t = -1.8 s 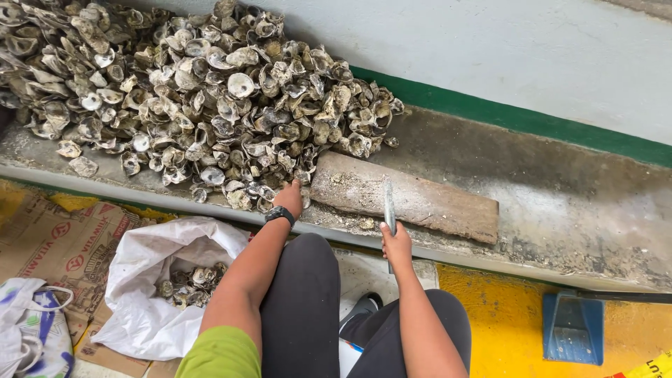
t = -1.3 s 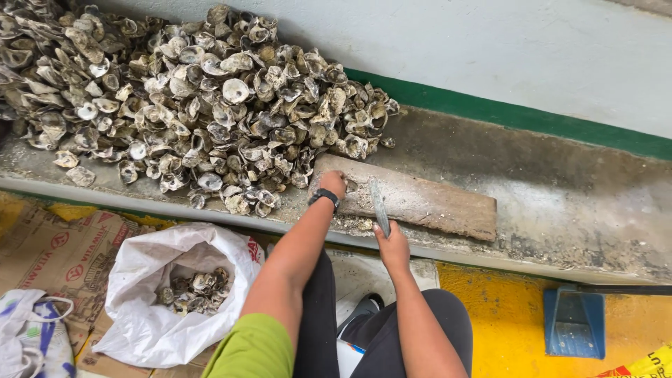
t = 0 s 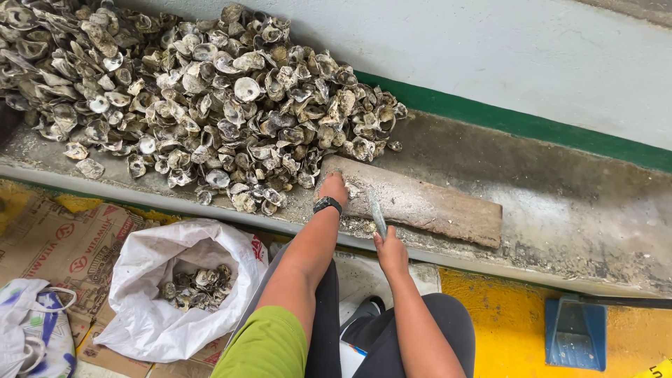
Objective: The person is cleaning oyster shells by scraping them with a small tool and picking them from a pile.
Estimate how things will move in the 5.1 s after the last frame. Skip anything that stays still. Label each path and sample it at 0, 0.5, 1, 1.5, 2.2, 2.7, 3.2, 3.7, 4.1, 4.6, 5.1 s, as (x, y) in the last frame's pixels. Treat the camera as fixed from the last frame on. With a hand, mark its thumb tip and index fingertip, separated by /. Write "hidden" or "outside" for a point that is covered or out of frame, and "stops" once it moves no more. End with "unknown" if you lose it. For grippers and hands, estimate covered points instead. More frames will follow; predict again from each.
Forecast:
metal scraping tool with a spike: (377, 215) (374, 216) (370, 219) (388, 230) (398, 228) (377, 213) (373, 214) (365, 215) (404, 230) stops
small grey oyster shell: (352, 190) (350, 190) (350, 189) (350, 187) (344, 177) (348, 189) (350, 190) (344, 193) (319, 175) hidden hidden
left hand: (345, 188)/(341, 181) (345, 189)/(338, 183) (341, 184)/(341, 177) (344, 185)/(339, 175) (349, 184)/(350, 180) (342, 194)/(340, 184) (342, 192)/(341, 182) (344, 195)/(336, 185) (329, 182)/(323, 176) (228, 234)/(226, 219) (266, 200)/(272, 191)
right hand: (375, 232)/(386, 234) (372, 235)/(379, 239) (368, 238)/(380, 233) (384, 227)/(378, 235) (394, 224)/(390, 231) (374, 227)/(382, 231) (370, 228)/(378, 233) (367, 233)/(377, 230) (404, 225)/(394, 232) stops

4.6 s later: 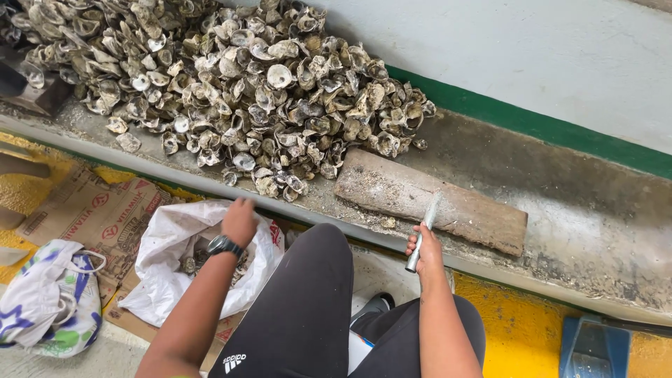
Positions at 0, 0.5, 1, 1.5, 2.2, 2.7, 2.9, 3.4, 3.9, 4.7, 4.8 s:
metal scraping tool with a spike: (424, 229) (425, 227) (423, 226) (411, 210) (399, 212) (400, 216) (394, 211) (393, 212) (408, 222) (437, 216) (431, 215)
whitish oyster shell: hidden (291, 177) (334, 154) (378, 184) (378, 187) (377, 190) (377, 191) (377, 190) (389, 177) (374, 159) (374, 159)
left hand: (253, 219)/(253, 204) (291, 189)/(297, 181) (325, 142)/(335, 142) (377, 195)/(374, 174) (372, 184)/(369, 181) (369, 185)/(370, 182) (371, 188)/(369, 184) (368, 185)/(369, 182) (389, 182)/(388, 178) (370, 158)/(368, 159) (371, 156)/(369, 157)
right hand: (423, 222)/(415, 228) (424, 222)/(417, 227) (423, 220)/(414, 226) (405, 224)/(411, 227) (396, 226)/(405, 230) (395, 225)/(403, 233) (390, 228)/(404, 229) (388, 229)/(398, 226) (405, 217)/(396, 223) (426, 219)/(425, 226) (422, 220)/(419, 225)

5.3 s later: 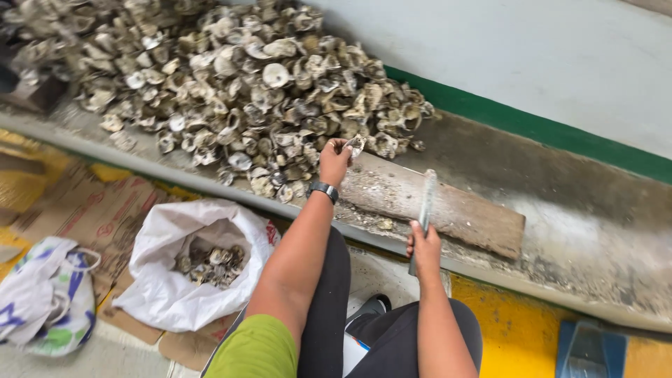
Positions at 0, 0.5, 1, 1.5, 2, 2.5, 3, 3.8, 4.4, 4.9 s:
metal scraping tool with a spike: (424, 215) (417, 219) (418, 219) (415, 219) (417, 218) (412, 213) (386, 216) (379, 217) (402, 205) (416, 214)
rough cream oyster shell: (261, 187) (261, 187) (261, 187) (267, 185) (353, 164) (372, 177) (364, 185) (364, 184) (366, 183) (380, 175)
left hand: (348, 147)/(347, 145) (226, 254)/(217, 243) (287, 201)/(262, 174) (287, 182)/(261, 180) (345, 153)/(362, 161) (374, 175)/(377, 180) (358, 189)/(352, 187) (356, 190)/(354, 187) (362, 189)/(357, 186) (374, 181)/(371, 182)
right hand: (414, 222)/(412, 225) (410, 222)/(405, 226) (410, 223)/(406, 227) (406, 223)/(404, 228) (410, 223)/(403, 226) (402, 221)/(401, 226) (379, 230)/(388, 232) (377, 235)/(387, 232) (393, 221)/(396, 224) (406, 220)/(403, 225)

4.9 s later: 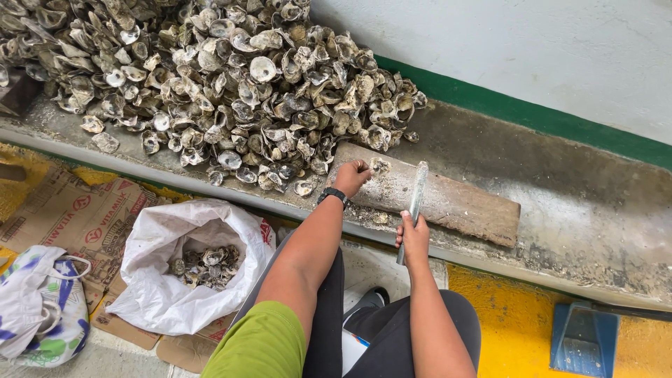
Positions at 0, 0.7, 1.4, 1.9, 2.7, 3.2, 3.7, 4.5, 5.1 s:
metal scraping tool with a spike: (415, 206) (400, 209) (386, 208) (379, 210) (407, 209) (409, 210) (413, 214) (394, 206) (388, 206)
rough cream oyster shell: (379, 166) (367, 175) (365, 179) (365, 179) (368, 166) hidden hidden hidden hidden
oval pale oyster shell: (303, 188) (303, 188) (303, 188) (303, 188) (303, 188) (303, 188) (300, 187) (363, 184) (365, 185)
left hand: (372, 172)/(369, 173) (361, 173)/(355, 173) (356, 184)/(351, 183) (360, 183)/(355, 180) (362, 172)/(357, 171) (224, 251)/(216, 245) (294, 185)/(302, 176) (351, 177)/(353, 176) (354, 178)/(355, 177)
right hand: (405, 212)/(401, 216) (393, 215)/(393, 220) (382, 223)/(390, 228) (376, 227)/(387, 223) (399, 215)/(399, 220) (404, 212)/(399, 220) (409, 213)/(403, 220) (388, 216)/(392, 226) (383, 218)/(386, 229)

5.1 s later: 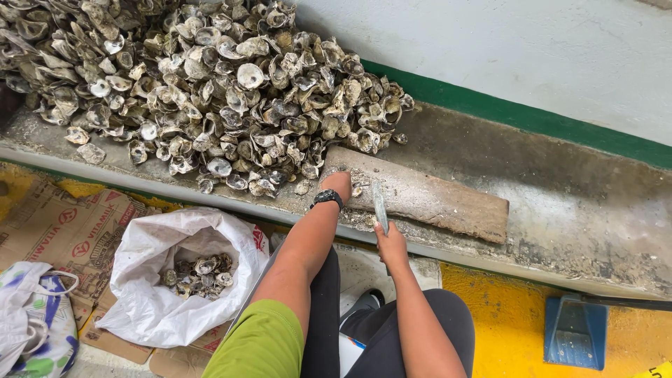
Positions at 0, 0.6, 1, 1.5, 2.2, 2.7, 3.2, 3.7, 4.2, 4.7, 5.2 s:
metal scraping tool with a spike: (380, 210) (375, 209) (376, 208) (414, 221) (399, 218) (398, 217) (395, 216) (394, 220) (378, 227) (385, 214) (401, 209)
cupped grey-white oyster shell: hidden hidden hidden hidden hidden hidden hidden (294, 180) (301, 165) (367, 156) (361, 180)
left hand: (345, 183)/(346, 181) (344, 182)/(345, 178) (341, 183)/(343, 182) (350, 185)/(350, 183) (256, 210)/(249, 191) (268, 183)/(257, 176) (301, 173)/(289, 161) (301, 188)/(287, 174) (297, 175)/(294, 159) (367, 167)/(362, 142) (354, 198)/(361, 172)
right hand: (375, 222)/(379, 233) (369, 225)/(376, 232) (371, 222)/(375, 229) (413, 215)/(404, 224) (396, 216)/(390, 226) (393, 216)/(388, 225) (391, 217)/(387, 227) (391, 218)/(386, 226) (377, 221)/(369, 232) (384, 210)/(374, 217) (398, 213)/(391, 219)

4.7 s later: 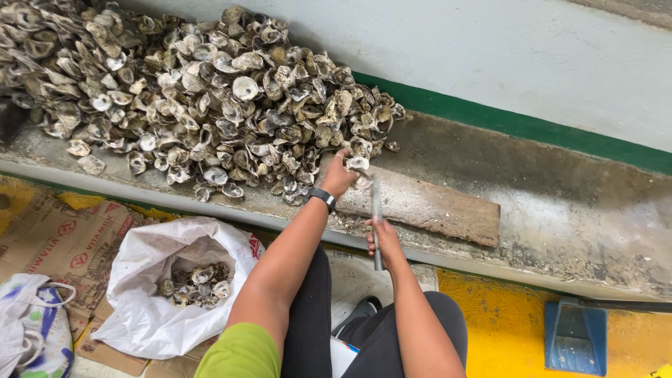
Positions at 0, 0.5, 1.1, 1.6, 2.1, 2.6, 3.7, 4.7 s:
metal scraping tool with a spike: (377, 220) (392, 215) (379, 215) (398, 212) (382, 212) (399, 201) (388, 213) (395, 207)
cupped grey-white oyster shell: (357, 165) (353, 189) (349, 186) (349, 190) (350, 190) (350, 190) (351, 191) (355, 191)
left hand: (358, 176)/(352, 152) (346, 206)/(353, 180) (346, 189)/(342, 181) (344, 188)/(341, 180) (343, 187)/(340, 182) (344, 188)/(339, 183) (344, 198)/(348, 194) (351, 200)/(346, 183)
right hand: (375, 217)/(366, 224) (389, 219)/(382, 226) (374, 228)/(378, 232) (387, 227)/(385, 225) (378, 223)/(379, 231) (386, 221)/(385, 220) (383, 223)/(383, 229) (385, 224)/(390, 222)

